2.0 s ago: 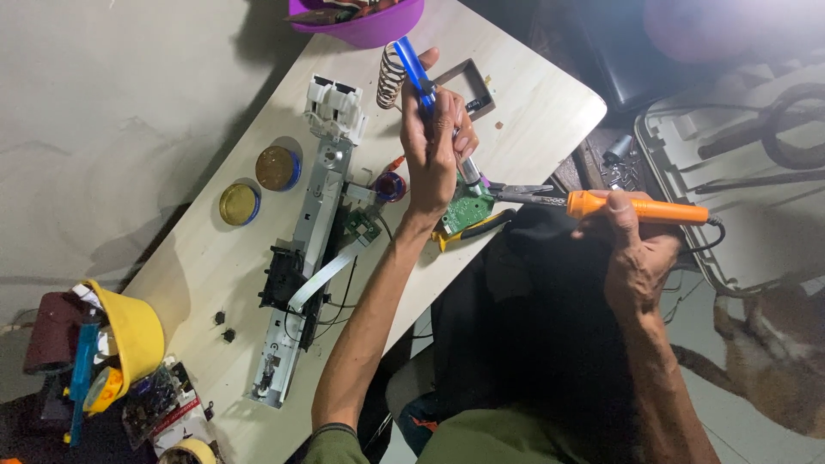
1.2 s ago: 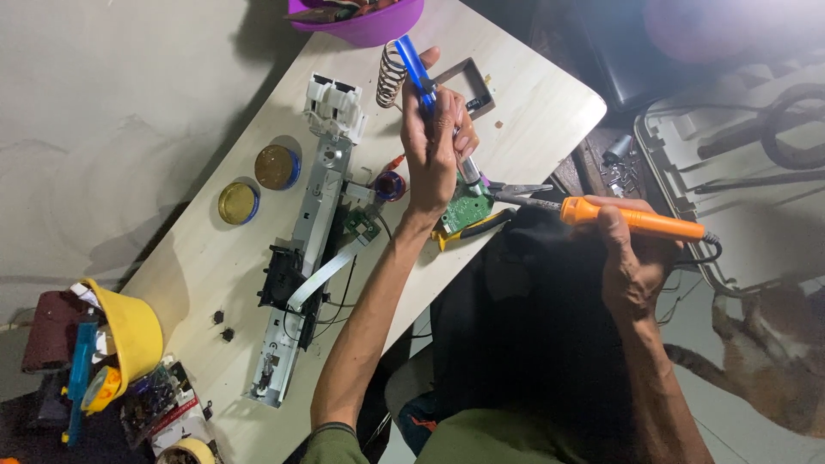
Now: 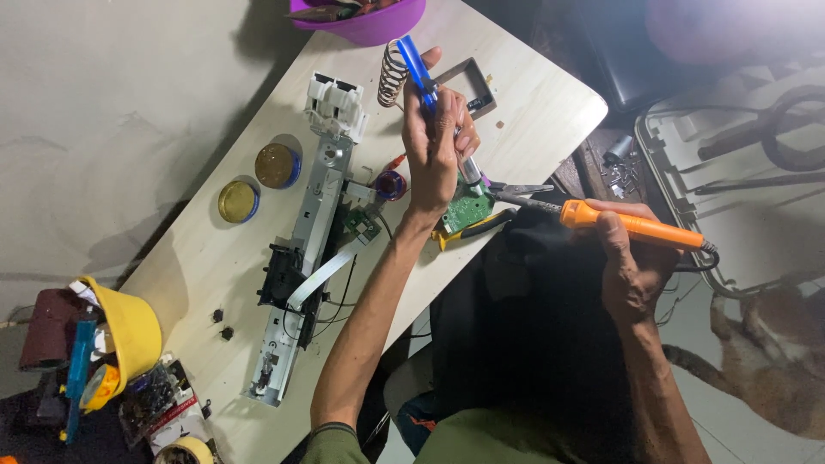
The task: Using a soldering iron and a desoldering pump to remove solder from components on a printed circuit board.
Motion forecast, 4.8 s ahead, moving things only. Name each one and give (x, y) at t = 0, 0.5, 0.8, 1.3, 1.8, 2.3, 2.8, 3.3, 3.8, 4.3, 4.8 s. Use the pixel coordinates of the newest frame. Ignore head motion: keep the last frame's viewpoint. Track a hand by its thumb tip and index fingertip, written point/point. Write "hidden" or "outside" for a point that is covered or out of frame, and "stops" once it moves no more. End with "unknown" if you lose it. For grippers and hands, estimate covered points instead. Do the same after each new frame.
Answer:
orange soldering iron: (594, 219) (607, 220) (601, 221) (597, 220) (597, 219) (596, 218) (594, 216) (601, 216) (594, 218) (607, 220) (616, 224)
blue and silver desoldering pump: (440, 113) (440, 115) (437, 114) (435, 115) (434, 113) (434, 114) (434, 114) (434, 115) (434, 115) (426, 107) (373, 229)
left hand: (447, 98)/(443, 59) (446, 98)/(442, 59) (449, 99)/(439, 57) (448, 99)/(437, 61) (446, 99)/(438, 61) (446, 100)/(439, 61) (447, 102)/(438, 63) (447, 102)/(438, 62) (446, 101)/(438, 62) (441, 97)/(430, 51) (385, 235)/(370, 187)
right hand: (605, 215)/(595, 206) (622, 212)/(606, 209) (612, 212)/(599, 209) (608, 211)/(595, 207) (608, 209)/(593, 209) (607, 210)/(593, 205) (606, 207)/(591, 203) (615, 207)/(595, 202) (604, 206)/(590, 204) (627, 217)/(608, 206) (637, 227)/(620, 208)

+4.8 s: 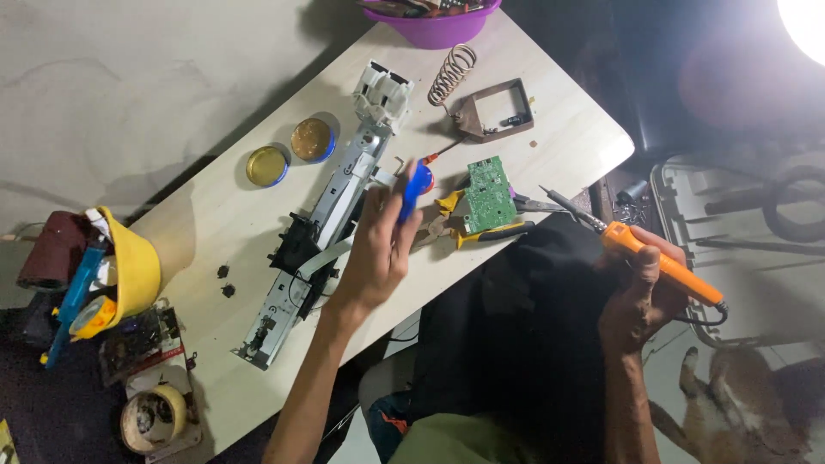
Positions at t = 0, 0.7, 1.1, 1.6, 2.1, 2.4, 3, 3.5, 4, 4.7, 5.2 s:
orange soldering iron: (629, 245) (635, 251) (633, 247) (640, 242) (637, 241) (635, 244) (637, 247) (634, 244) (634, 241) (571, 229) (545, 228)
blue and silver desoldering pump: (406, 206) (387, 277) (382, 280) (386, 275) stops
small purple solder wire spool: (421, 180) (421, 180) (421, 180) (421, 180) (421, 180) (421, 180) (419, 178) (403, 159) (441, 190) (492, 233) (467, 228)
left hand: (416, 214)/(412, 167) (403, 282)/(398, 253) (403, 280)/(390, 253) (403, 293)/(371, 256) (327, 278)/(316, 262) (415, 204)/(417, 164) (425, 192)/(430, 158) (415, 152)/(424, 148) (472, 174)/(468, 188) (514, 237)/(522, 238) (488, 237)/(492, 239)
right hand: (650, 249)/(634, 233) (654, 256)/(639, 236) (655, 249)/(638, 235) (663, 251)/(648, 233) (655, 243)/(643, 230) (657, 246)/(643, 230) (657, 250)/(641, 233) (653, 247)/(639, 231) (645, 250)/(647, 224) (533, 250)/(563, 237) (508, 237)/(521, 229)

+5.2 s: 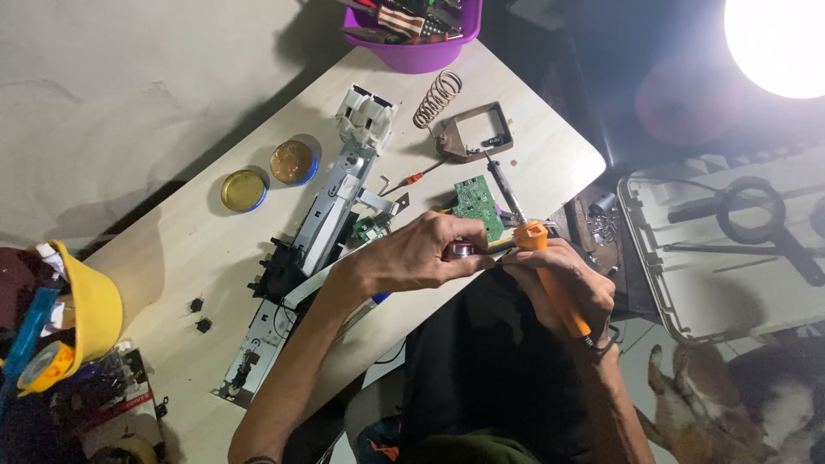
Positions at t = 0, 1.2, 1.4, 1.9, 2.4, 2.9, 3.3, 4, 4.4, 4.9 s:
orange soldering iron: (536, 247) (598, 263) (598, 265) (592, 265) (581, 266) stops
small purple solder wire spool: (460, 250) (452, 223) (453, 221) (456, 226) stops
left hand: (481, 259)/(484, 261) (472, 230)/(457, 225) (473, 226)/(460, 219) (476, 233)/(461, 227) (473, 224)/(468, 220) stops
right hand: (501, 257)/(514, 250) (615, 265)/(600, 256) (618, 268)/(602, 257) (609, 267)/(596, 256) (595, 263)/(587, 254) (590, 263)/(584, 254) (588, 262)/(584, 254) (589, 264)/(582, 255) (589, 263)/(582, 254) (596, 264)/(588, 255)

